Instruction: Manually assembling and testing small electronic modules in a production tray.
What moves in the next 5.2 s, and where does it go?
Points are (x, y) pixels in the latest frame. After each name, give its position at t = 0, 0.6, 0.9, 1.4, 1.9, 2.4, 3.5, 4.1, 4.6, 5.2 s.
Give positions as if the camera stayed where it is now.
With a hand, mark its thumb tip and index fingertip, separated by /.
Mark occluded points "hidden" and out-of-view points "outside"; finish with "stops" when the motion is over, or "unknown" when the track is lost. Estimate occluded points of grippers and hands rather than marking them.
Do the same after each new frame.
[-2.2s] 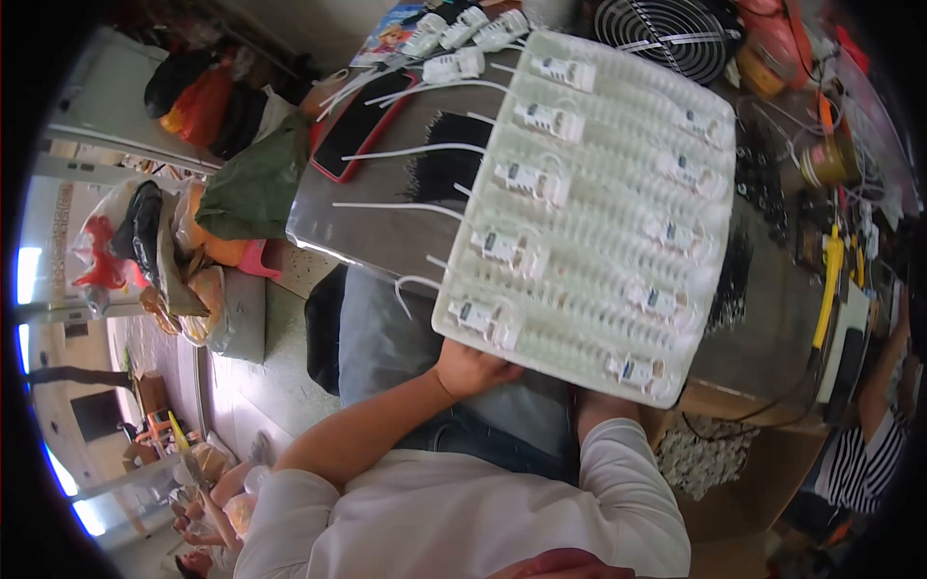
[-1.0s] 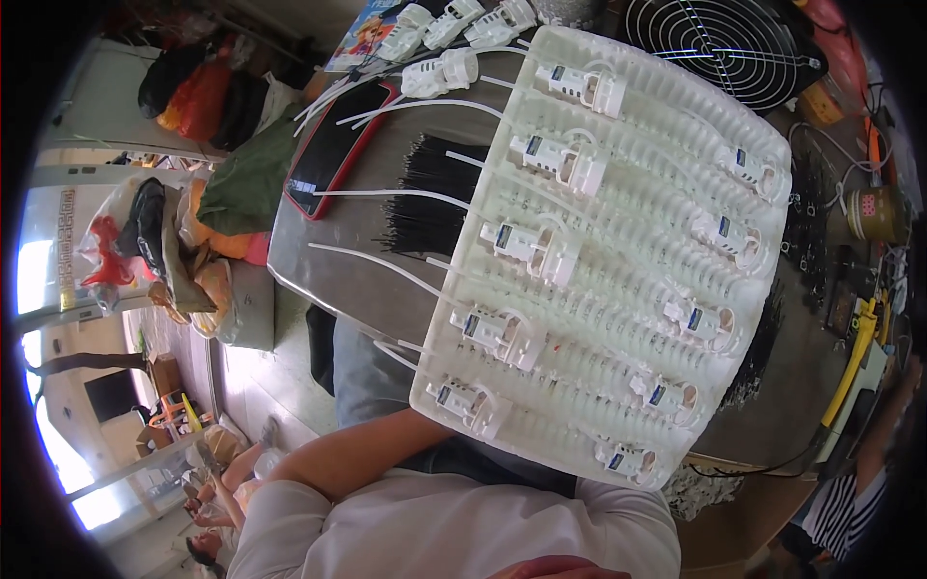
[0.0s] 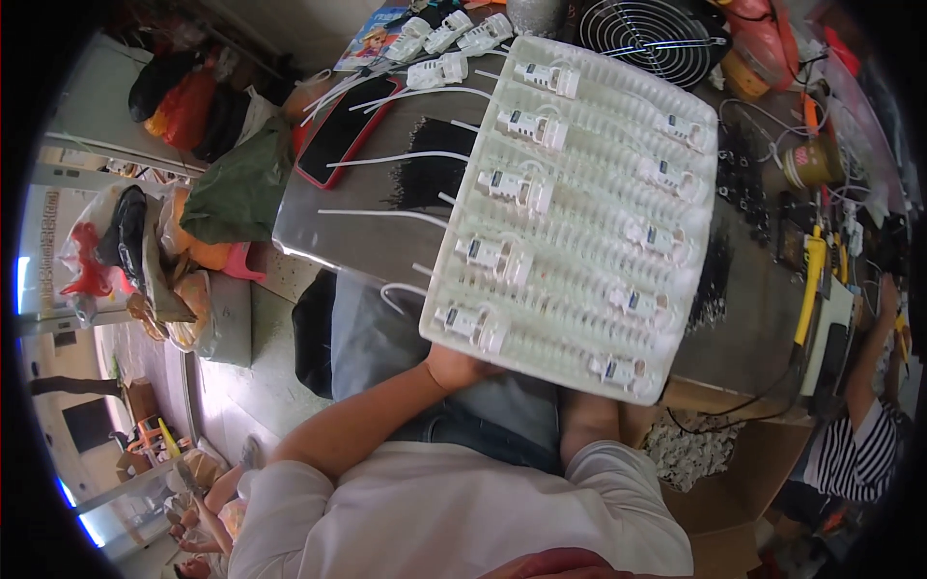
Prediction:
small clear bottle with white label: hidden (574, 362) (567, 382) (538, 427) (532, 430) (533, 419) (535, 419) (526, 429) (524, 428) (581, 476)
red bottle cap: hidden (532, 355) (538, 378) (505, 406) (501, 421) (503, 405) (505, 401) (497, 407) (499, 403) hidden
left hand: (503, 362)/(512, 324) (523, 381)/(530, 355) (529, 405)/(540, 379) (498, 424)/(506, 405) (491, 436)/(499, 419) (499, 425)/(504, 405) (491, 417)/(502, 400) (487, 427)/(497, 408) (490, 430)/(501, 401) (531, 504)/(565, 507)

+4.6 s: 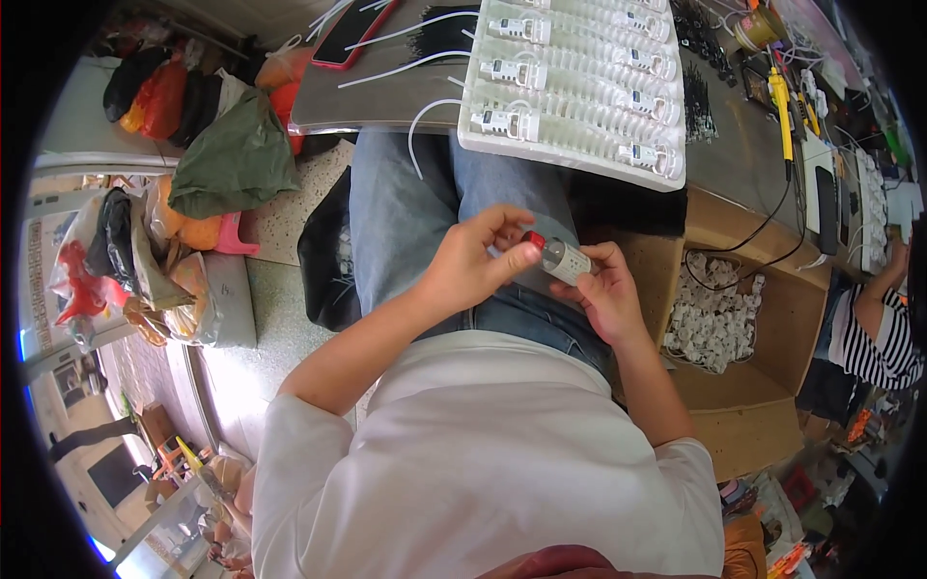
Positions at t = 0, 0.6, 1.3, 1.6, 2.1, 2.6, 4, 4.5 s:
small clear bottle with white label: (563, 261) (638, 275) outside outside outside stops
red bottle cap: (533, 240) hidden hidden hidden hidden outside stops
left hand: (533, 255)/(538, 223) (607, 284)/(645, 259) outside outside outside (417, 6)/outside (409, 45)/(413, 38) (429, 54)/(431, 42)
right hand: (583, 272)/(578, 252) (663, 251)/(620, 261) (718, 233)/(706, 207) (729, 201)/(721, 179) (737, 184)/(731, 156) (774, 145)/(760, 135) (715, 138)/(718, 130) (725, 141)/(726, 134)

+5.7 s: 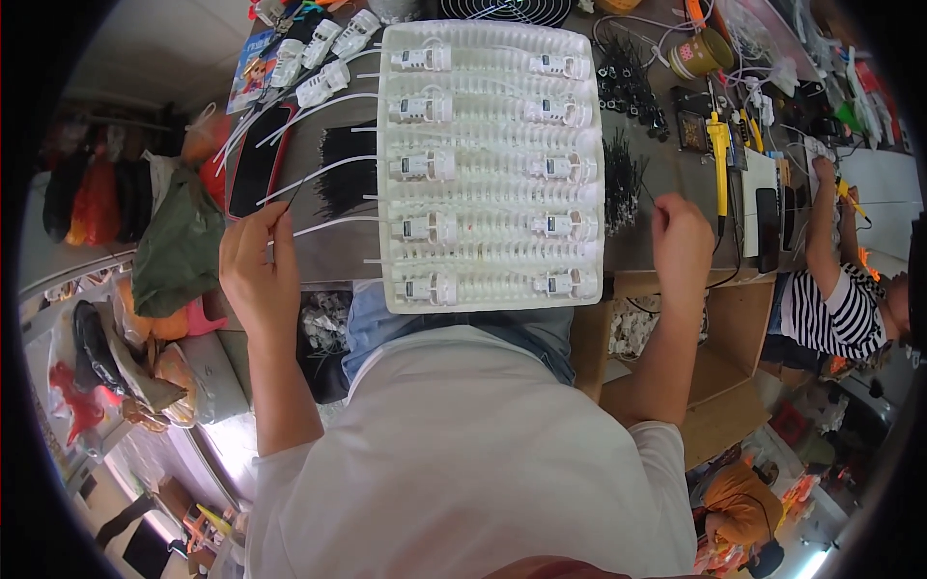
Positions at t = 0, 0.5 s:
short black wire: (294, 193) (363, 206)
short black wire: (647, 191) (675, 214)
left hand: (282, 218)/(282, 208) (343, 224)/(342, 214)
right hand: (662, 213)/(663, 201) (689, 240)/(689, 221)

